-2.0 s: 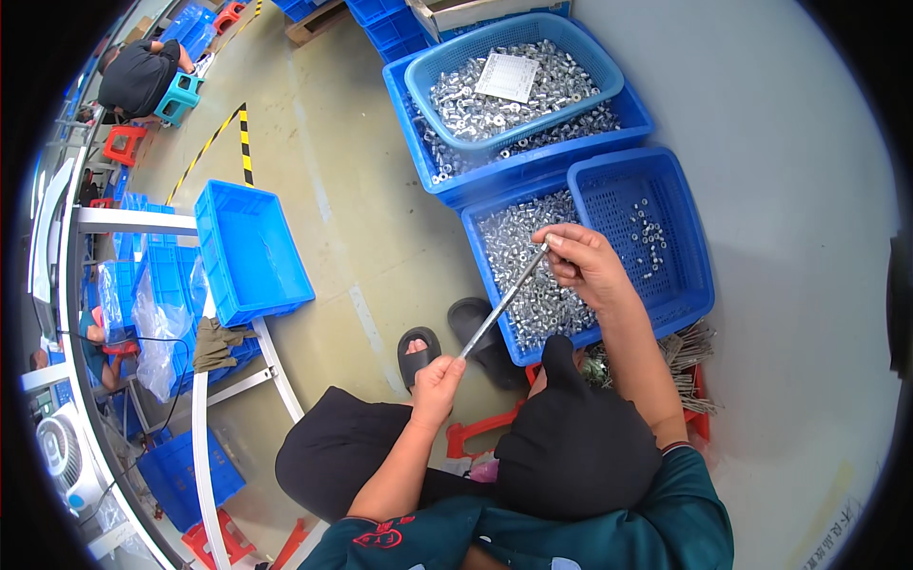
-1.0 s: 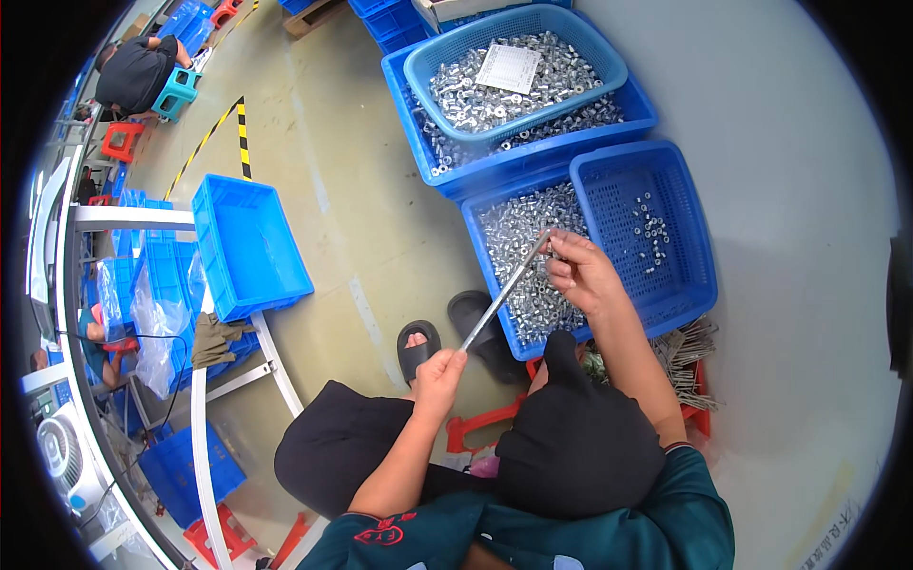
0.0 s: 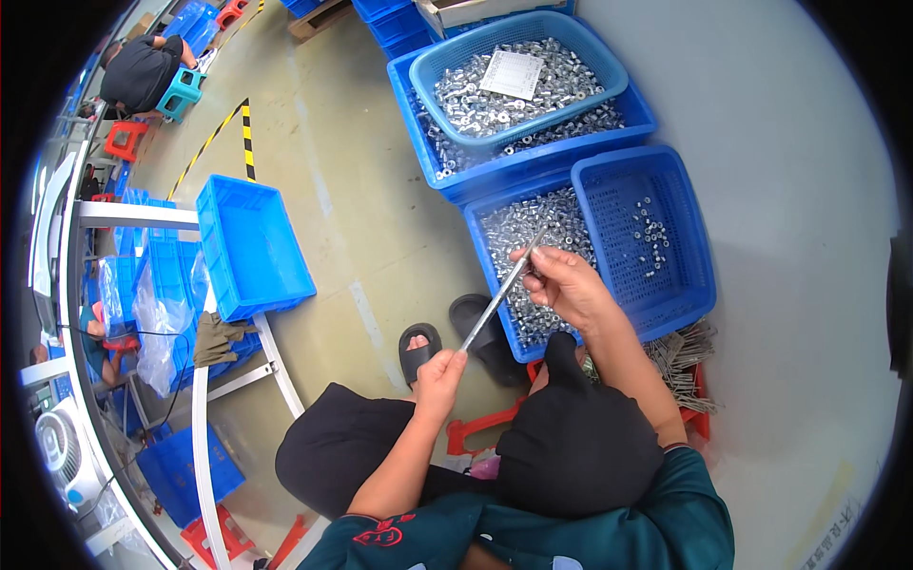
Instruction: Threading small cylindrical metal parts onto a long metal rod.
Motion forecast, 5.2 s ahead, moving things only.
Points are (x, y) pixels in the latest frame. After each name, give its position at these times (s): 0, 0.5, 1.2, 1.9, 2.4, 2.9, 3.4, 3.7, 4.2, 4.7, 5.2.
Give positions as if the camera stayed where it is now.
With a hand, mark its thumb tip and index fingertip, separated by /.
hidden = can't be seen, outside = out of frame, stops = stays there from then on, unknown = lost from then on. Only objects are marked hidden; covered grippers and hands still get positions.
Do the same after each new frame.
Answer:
long thin metal rod: (498, 299) (506, 296) (507, 297) (510, 297) (509, 299) (514, 304) (517, 306) (510, 306) (502, 294) (509, 303) (497, 294)
first handful of small metal cylinders: (542, 274) (562, 252) (562, 248) (561, 245) (559, 247) hidden hidden hidden (552, 248) (556, 254) (555, 267)
right hand: (538, 250)/(520, 258) (567, 230)/(551, 231) (536, 269)/(524, 263) (568, 229)/(558, 225) (563, 238)/(550, 229) (558, 245)/(561, 243) (563, 249)/(570, 248) (549, 245)/(556, 246) (562, 242)/(548, 230) (557, 238)/(544, 232) (556, 244)/(539, 235)

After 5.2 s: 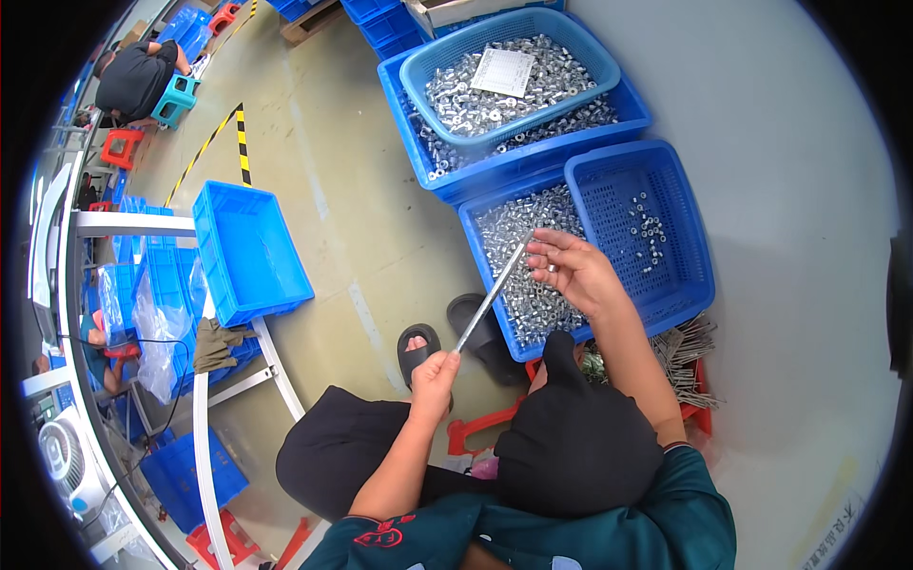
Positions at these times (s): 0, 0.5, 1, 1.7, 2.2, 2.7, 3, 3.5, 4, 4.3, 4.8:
long thin metal rod: (494, 294) (511, 300) (503, 300) (509, 300) (505, 302) (546, 278) (570, 281) (534, 325) (475, 296) stops
first handful of small metal cylinders: (551, 265) (559, 244) (549, 255) (556, 244) hidden hidden hidden hidden hidden hidden hidden
left hand: (456, 355)/(451, 376) (463, 360)/(458, 377) (458, 359)/(453, 376) (460, 360)/(454, 378) (459, 360)/(454, 376) (491, 336)/(485, 355) (512, 334)/(507, 342) (471, 374)/(473, 390) (431, 366)/(440, 392) (430, 369)/(439, 394) (434, 363)/(441, 387)
right hand: (551, 242)/(533, 234) (569, 226)/(556, 232) (554, 233)/(537, 243) (565, 236)/(560, 207) (559, 246)/(544, 233) (527, 333)/(510, 300) (519, 336)/(492, 343) (633, 238)/(605, 232) (541, 300)/(546, 265) (519, 308)/(507, 286) (509, 263)/(505, 251)

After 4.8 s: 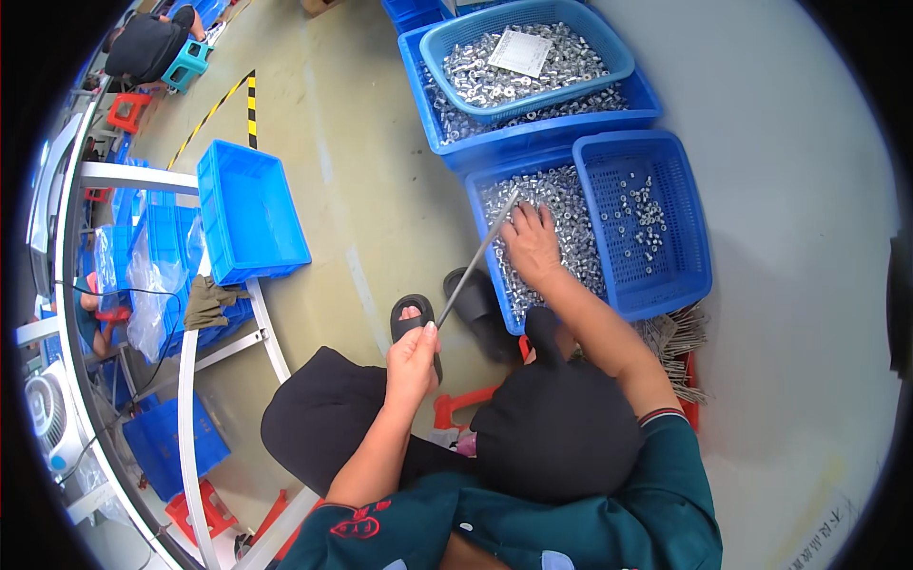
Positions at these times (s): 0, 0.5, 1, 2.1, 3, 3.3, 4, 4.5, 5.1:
long thin metal rod: (475, 261) (486, 261) (485, 264) (495, 274) (495, 280) (489, 281) (495, 270) (499, 273) (501, 264)
second handful of small metal cylinders: hidden hidden (555, 231) (556, 242) (553, 243) (548, 245) (559, 234) (561, 238) (578, 225)
left hand: (429, 327)/(435, 353) (440, 321)/(444, 345) (447, 324)/(451, 349) (448, 330)/(446, 354) (442, 333)/(435, 351) (440, 333)/(434, 350) (443, 330)/(442, 351) stops
right hand: (511, 238)/(508, 225) (527, 227)/(531, 227) (559, 205)/(550, 207) (548, 219)/(539, 217) (548, 217)/(537, 217) (541, 218)/(530, 217) (554, 207)/(540, 209) (555, 208)/(543, 209) (569, 192)/(554, 195)

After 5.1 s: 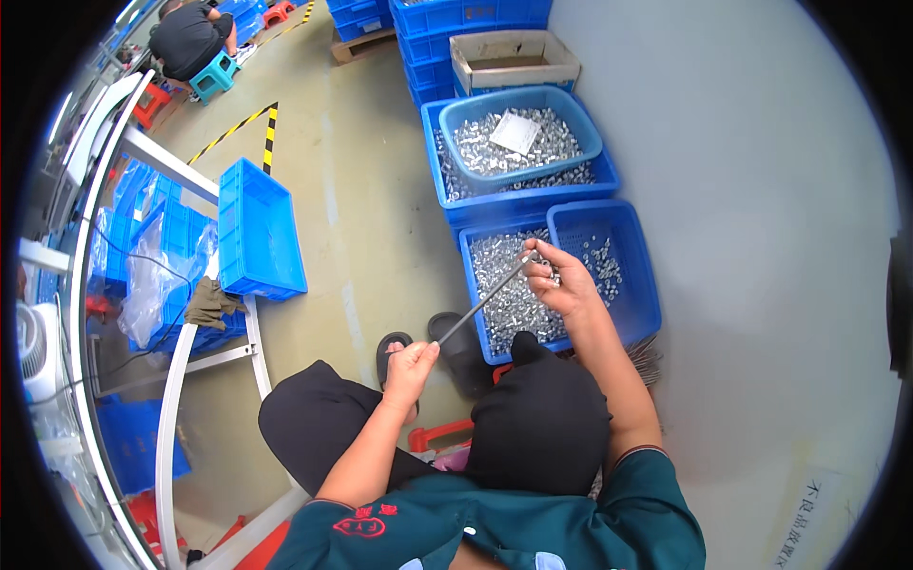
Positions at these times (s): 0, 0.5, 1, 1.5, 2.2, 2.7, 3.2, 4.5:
long thin metal rod: (485, 301) (492, 275) (494, 271) (500, 276) (510, 283) (501, 284) (494, 290) (497, 302)
second handful of small metal cylinders: (548, 268) (572, 237) (577, 236) (568, 241) (579, 254) (574, 258) (562, 258) (554, 272)
left hand: (434, 346)/(425, 364) (429, 333)/(419, 356) (428, 324)/(414, 347) (442, 325)/(434, 348) (451, 335)/(446, 357) (447, 334)/(438, 357) (447, 333)/(437, 354) (447, 344)/(438, 362)
right hand: (542, 243)/(531, 245) (567, 205)/(558, 210) (572, 198)/(564, 204) (559, 208)/(551, 217) (569, 228)/(549, 224) (561, 227)/(547, 226) (540, 239)/(540, 234) (552, 247)/(540, 247)

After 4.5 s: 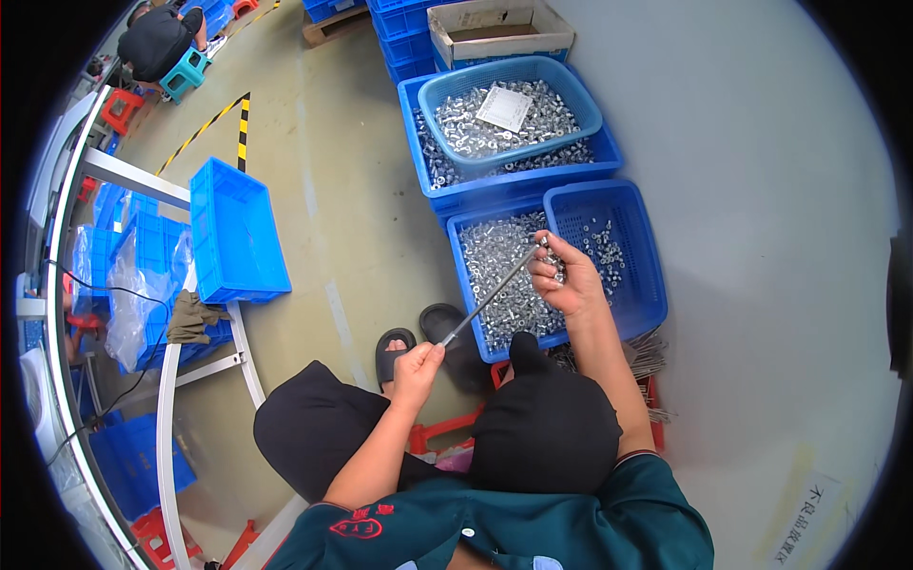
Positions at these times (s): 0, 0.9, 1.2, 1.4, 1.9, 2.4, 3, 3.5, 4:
long thin metal rod: (492, 296) (488, 302) (491, 301) (491, 296) (494, 297) (495, 274) (484, 293) (484, 302) (488, 288)
second handful of small metal cylinders: (555, 265) (558, 272) (562, 269) (560, 264) (553, 266) (532, 289) (548, 268) (554, 266) (539, 275)
right hand: (553, 237)/(539, 237) (546, 244)/(533, 253) (546, 240)/(535, 248) (551, 231)/(530, 239) (547, 235)/(529, 232) (517, 265)/(507, 275) (544, 239)/(533, 244) (534, 241)/(533, 242) (516, 262)/(510, 257)

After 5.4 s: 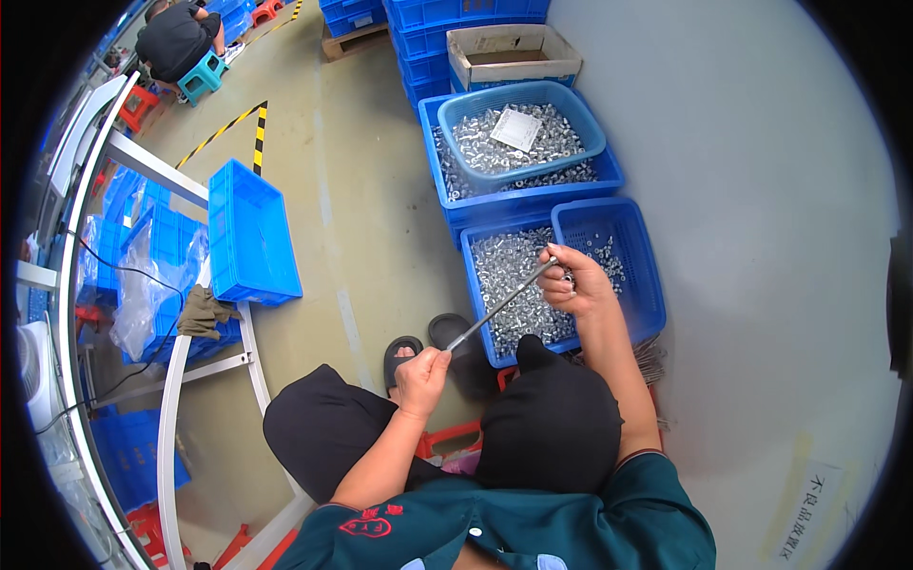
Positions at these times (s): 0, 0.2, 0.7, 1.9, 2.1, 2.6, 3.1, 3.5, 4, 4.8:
second handful of small metal cylinders: (568, 276) (569, 279) (565, 281) (553, 294) (550, 289) (567, 272) stops
right hand: (554, 246)/(546, 256) (557, 249)/(548, 258) (554, 249)/(538, 253) (534, 264)/(522, 263) (535, 268)/(520, 266) (562, 247)/(551, 248) (518, 275)/(512, 274) (546, 250)/(537, 253) (545, 245)/(540, 251) (557, 244)/(542, 253)

